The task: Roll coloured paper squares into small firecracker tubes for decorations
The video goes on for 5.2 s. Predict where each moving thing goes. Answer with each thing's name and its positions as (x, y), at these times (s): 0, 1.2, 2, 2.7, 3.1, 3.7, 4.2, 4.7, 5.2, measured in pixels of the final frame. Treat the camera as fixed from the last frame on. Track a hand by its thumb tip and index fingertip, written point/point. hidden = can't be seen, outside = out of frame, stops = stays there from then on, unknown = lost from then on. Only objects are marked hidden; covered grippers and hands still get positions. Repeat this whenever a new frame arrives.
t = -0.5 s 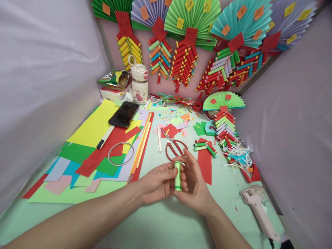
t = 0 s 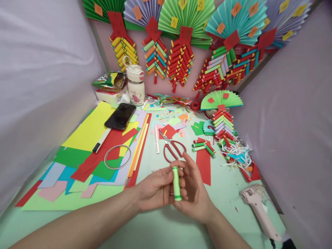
light green paper tube: (176, 184) (177, 182) (171, 162) (177, 164) (175, 170) (175, 169) (175, 168) (189, 156) (191, 157)
left hand: (174, 172)/(182, 175) (177, 171)/(182, 170) (165, 153)/(169, 152) (170, 156)/(173, 157) (170, 167)/(173, 166) (171, 165)/(172, 165) (169, 164)/(173, 156) (177, 155)/(176, 150) (194, 154)/(195, 156)
right hand: (176, 204)/(185, 155) (174, 199)/(184, 156) (182, 171)/(182, 161) (186, 168)/(185, 172) (185, 172)/(185, 176) (186, 172)/(186, 176) (186, 173)/(185, 175) (198, 165)/(195, 167) (199, 167)/(197, 158)

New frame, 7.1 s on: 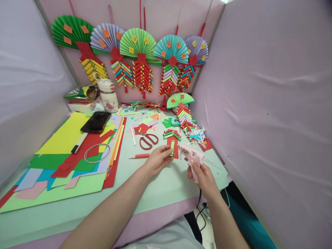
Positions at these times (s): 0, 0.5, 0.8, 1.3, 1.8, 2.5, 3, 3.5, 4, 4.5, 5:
pink hot glue gun: (194, 160) (191, 159) (191, 159) (191, 160) (190, 160) (190, 160) (190, 160) (191, 160) (191, 160) (204, 161) (205, 162)
left hand: (174, 150)/(173, 147) (173, 150)/(173, 147) (172, 148)/(172, 145) (167, 145)/(168, 145) (170, 150)/(169, 145) (171, 151)/(169, 146) (172, 151)/(169, 146) (172, 152)/(169, 147) (171, 152)/(169, 147) (170, 150)/(169, 146) (170, 149)/(170, 146)
right hand: (193, 163)/(190, 170) (190, 163)/(183, 165) (190, 164)/(183, 165) (191, 163)/(184, 165) (189, 164)/(183, 166) (189, 165)/(183, 169) (189, 165)/(184, 170) (190, 164)/(186, 170) (190, 164)/(186, 169) (203, 164)/(205, 160) (191, 154)/(191, 149)

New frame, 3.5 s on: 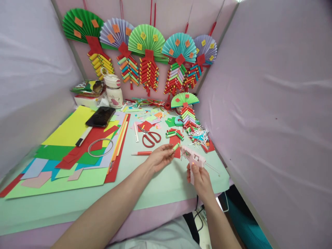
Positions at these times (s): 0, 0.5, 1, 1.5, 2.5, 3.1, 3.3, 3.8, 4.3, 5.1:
light green paper tube: (176, 147) (176, 147) (175, 145) (175, 145) (178, 136) (177, 136) (178, 136) (179, 138) (177, 137) (178, 141)
pink hot glue gun: (194, 160) (194, 160) (207, 162) (208, 163) (211, 165) stops
left hand: (175, 151)/(173, 146) (174, 151)/(172, 145) (173, 149)/(172, 144) (174, 148)/(173, 145) (179, 164)/(179, 158) stops
right hand: (192, 164)/(188, 170) (193, 164)/(188, 169) (205, 165)/(207, 162) (195, 154)/(194, 149) (180, 137)/(180, 138) (181, 138)/(180, 137) (180, 138)/(179, 138) (187, 138)/(185, 135) (180, 139)/(176, 138) (130, 138)/(136, 131)

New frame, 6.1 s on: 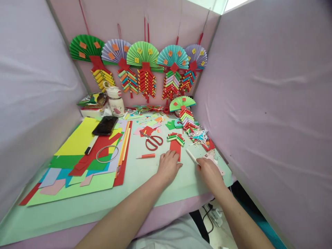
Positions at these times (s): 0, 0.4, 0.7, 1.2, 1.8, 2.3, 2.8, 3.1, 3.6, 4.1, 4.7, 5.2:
white rolling stick: (192, 157) (188, 155) (185, 151) (184, 150) (184, 151) (183, 149) (186, 153) (190, 144) (144, 129) (137, 122) (142, 119) (142, 118)
left hand: (181, 164)/(179, 160) (180, 162)/(178, 158) (180, 163)/(179, 158) (180, 163)/(178, 158) (181, 163)/(178, 158) (180, 163)/(178, 159) (180, 163)/(178, 158) (184, 165)/(182, 154) (148, 131)/(148, 135) (136, 125)/(134, 122) (139, 127)/(140, 126) (138, 130)/(140, 128)
right hand: (201, 166)/(198, 165) (197, 163)/(194, 165) (192, 157)/(189, 157) (188, 155)/(186, 153) (189, 155)/(187, 153) (188, 152)/(187, 154) (195, 160)/(195, 164) (196, 151)/(193, 149) (151, 144)/(149, 141) (136, 161)/(136, 163) (139, 166)/(140, 169) (140, 167)/(140, 169)

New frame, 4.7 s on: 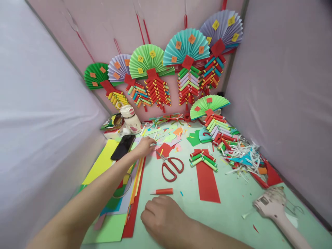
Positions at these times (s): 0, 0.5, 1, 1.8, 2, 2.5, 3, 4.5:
red-handled scissors: (170, 166) (170, 166) (171, 165) (147, 132) (167, 123) (169, 131) (173, 132) (173, 132)
left hand: (154, 147)/(157, 144) (154, 149)/(156, 146) (173, 163)/(176, 159) (150, 122)/(149, 125) (167, 127)/(166, 128) (181, 127)/(180, 127) (159, 145)/(159, 141) (155, 160)/(158, 160)
right hand: (150, 217)/(150, 222) (151, 215)/(151, 221) (151, 216)/(151, 219) (156, 221)/(154, 223) (156, 221)/(154, 223) (155, 223)/(154, 221) (156, 221)/(155, 221) (153, 222)/(154, 221)

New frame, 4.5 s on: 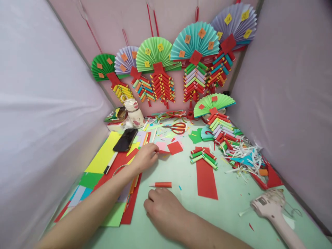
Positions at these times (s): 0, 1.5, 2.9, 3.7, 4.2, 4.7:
red paper square: (163, 153) (158, 180) (161, 186) (165, 194) (176, 197) (172, 195)
red paper square: (175, 147) (164, 149) (172, 142) (165, 165) (164, 168) (162, 168)
left hand: (156, 154)/(159, 154) (151, 176)/(157, 173) (154, 181)/(161, 178) (159, 187)/(166, 184) (171, 203)/(175, 198) (140, 172)/(139, 173)
right hand: (151, 211)/(152, 210) (170, 160)/(166, 157) (180, 146)/(181, 146) (180, 167)/(174, 162) (175, 177)/(167, 172) (172, 175)/(166, 170)

